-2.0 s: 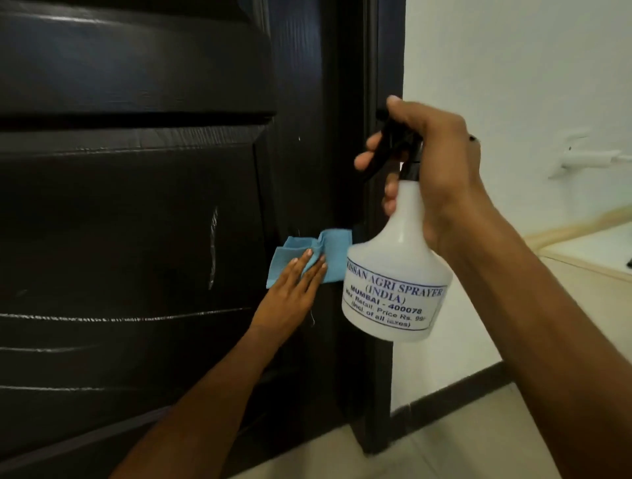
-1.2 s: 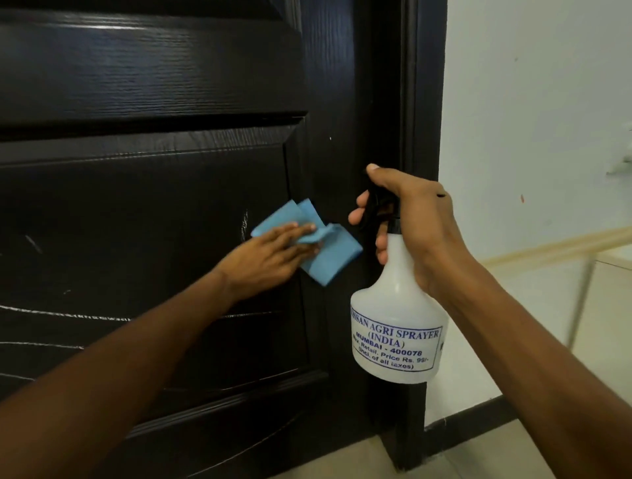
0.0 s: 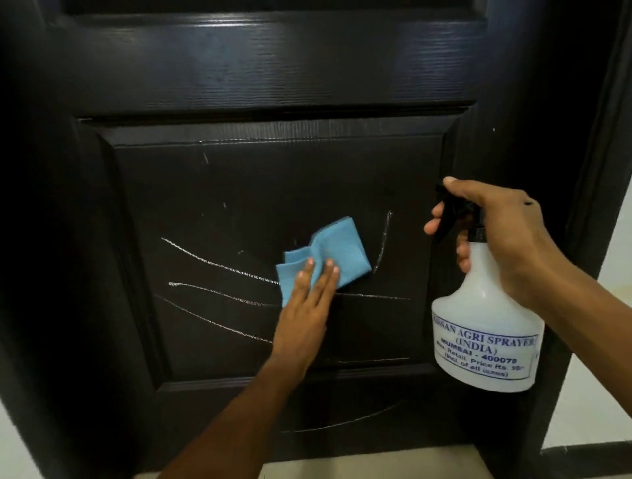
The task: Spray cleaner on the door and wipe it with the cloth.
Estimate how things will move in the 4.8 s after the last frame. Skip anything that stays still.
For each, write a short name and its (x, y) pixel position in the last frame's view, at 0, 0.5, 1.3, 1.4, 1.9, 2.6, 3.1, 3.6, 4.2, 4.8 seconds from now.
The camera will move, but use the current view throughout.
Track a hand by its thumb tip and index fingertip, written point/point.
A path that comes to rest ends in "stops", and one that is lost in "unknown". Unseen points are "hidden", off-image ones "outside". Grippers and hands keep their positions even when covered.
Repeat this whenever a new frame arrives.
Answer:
white spray bottle with black trigger: (486, 321) (458, 359) (363, 443) (359, 437) (346, 420) (415, 431) (515, 422) (418, 415) (432, 430) (608, 452)
blue cloth: (324, 259) (308, 342) (152, 281) (154, 274) (36, 145) (289, 271) (362, 327) (137, 293) (207, 382) (464, 374)
left hand: (309, 317)/(330, 266) (271, 362)/(301, 343) (155, 338)/(159, 283) (155, 325)/(155, 276) (49, 218)/outside (302, 318)/(302, 269) (330, 350)/(360, 328) (107, 336)/(144, 293) (261, 396)/(220, 374) (495, 437)/(468, 373)
right hand: (448, 176)/(430, 209) (399, 216)/(391, 251) (299, 334)/(302, 363) (300, 326)/(303, 355) (286, 304)/(287, 336) (341, 290)/(339, 325) (436, 279)/(430, 310) (352, 284)/(349, 312) (361, 297)/(361, 327) (514, 298)/(504, 333)

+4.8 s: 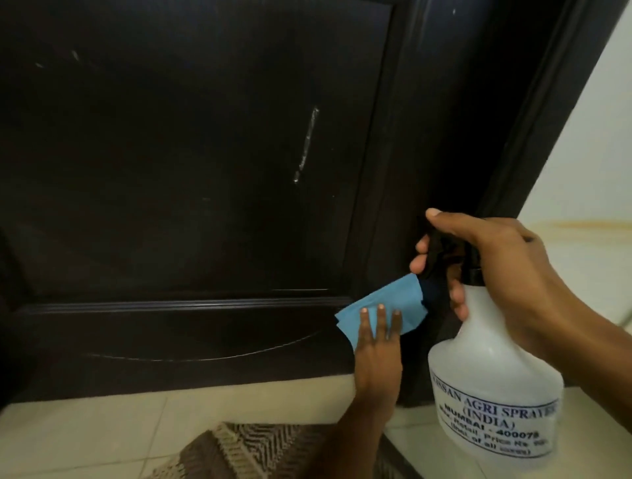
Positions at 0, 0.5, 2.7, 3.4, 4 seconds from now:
white spray bottle with black trigger: (492, 370) (460, 367) (358, 393) (276, 388) (273, 387)
blue cloth: (383, 309) (256, 349) (289, 386) (239, 399) (141, 359)
left hand: (401, 365)/(386, 307) (221, 367)/(259, 351) (267, 375)/(293, 344) (213, 391)/(244, 389) (92, 370)/(144, 358)
right hand: (434, 209)/(417, 251) (398, 201)/(387, 244) (286, 221)/(281, 265) (214, 228)/(215, 268) (214, 240)/(216, 275)

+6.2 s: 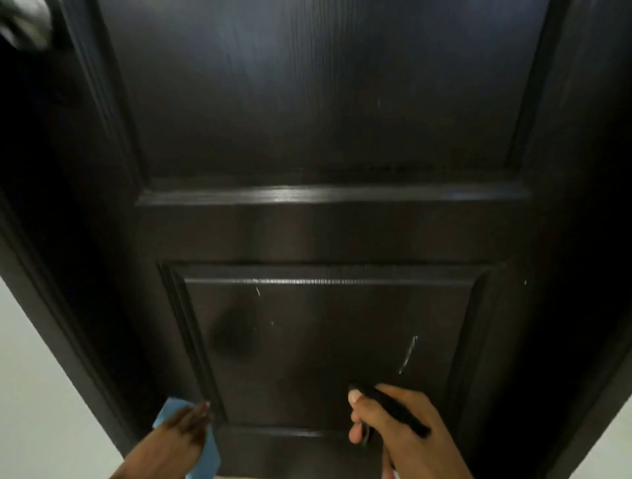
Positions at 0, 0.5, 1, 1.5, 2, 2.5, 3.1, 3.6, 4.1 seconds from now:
white spray bottle with black trigger: (380, 410) outside hidden hidden hidden outside outside outside outside
blue cloth: hidden (170, 147) outside outside outside outside outside outside outside
right hand: (340, 385)/(347, 405) outside unknown

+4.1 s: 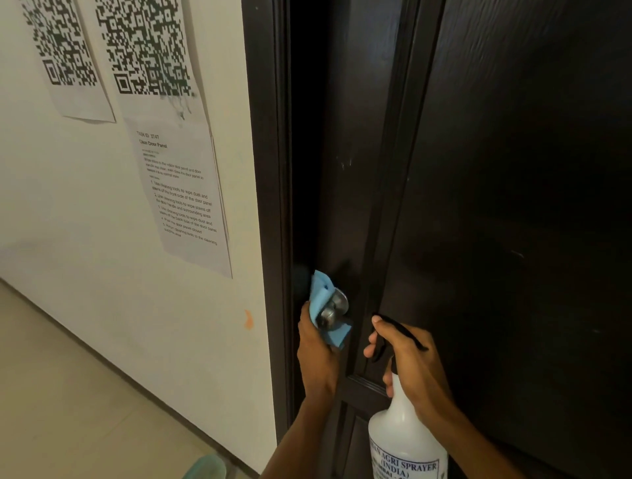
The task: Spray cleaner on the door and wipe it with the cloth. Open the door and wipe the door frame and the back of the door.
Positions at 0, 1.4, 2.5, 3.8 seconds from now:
white spray bottle with black trigger: (407, 435) (452, 428) (389, 418) (415, 403)
blue cloth: (323, 301) (329, 371) (353, 383) (367, 381)
left hand: (334, 339)/(309, 304) (317, 354)/(329, 378) (336, 320)/(373, 337) (340, 321)/(307, 303)
right hand: (376, 318)/(371, 343) (405, 311)/(401, 336) (373, 313)/(367, 326) (390, 333)/(385, 319)

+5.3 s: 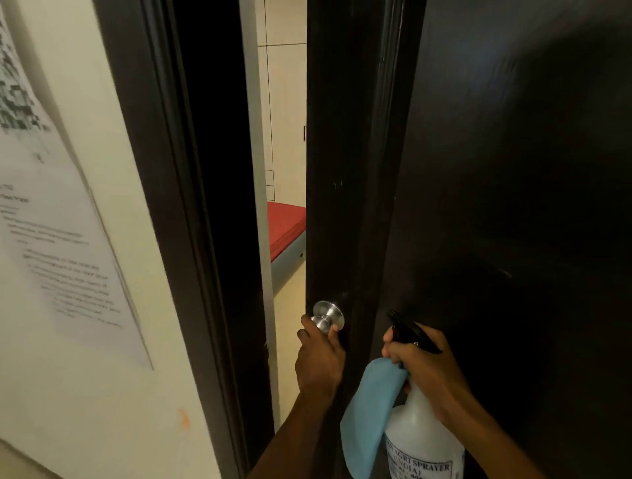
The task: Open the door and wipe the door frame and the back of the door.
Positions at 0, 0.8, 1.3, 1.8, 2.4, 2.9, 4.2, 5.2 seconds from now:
white spray bottle with black trigger: (423, 435) (419, 303) hidden hidden hidden hidden hidden (302, 265)
blue cloth: (369, 413) (391, 298) hidden hidden hidden hidden hidden (320, 270)
dark wooden door: (469, 242) (465, 176) hidden hidden hidden hidden hidden outside
left hand: (332, 328)/(308, 315) (392, 262)/(379, 267) unknown
right hand: (386, 355)/(382, 344) (395, 270)/(395, 267) unknown

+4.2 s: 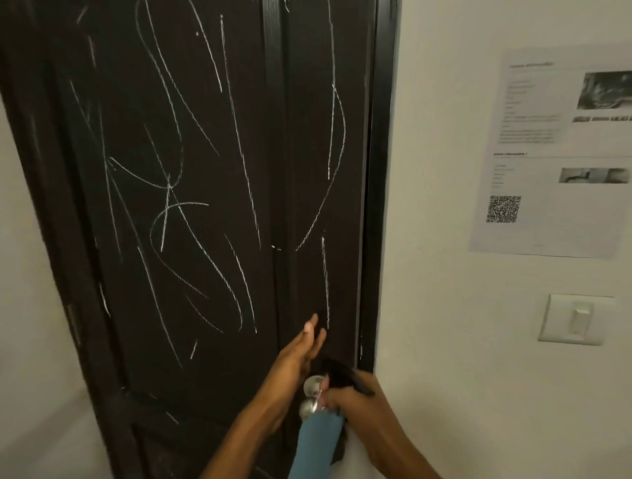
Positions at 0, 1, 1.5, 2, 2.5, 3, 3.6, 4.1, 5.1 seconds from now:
white spray bottle with black trigger: hidden (371, 401) (337, 337) (319, 253) (338, 157) outside outside outside (64, 112)
blue cloth: hidden (341, 386) (315, 317) (282, 226) (91, 23) outside outside outside outside
dark wooden door: hidden (225, 222) (209, 92) stops

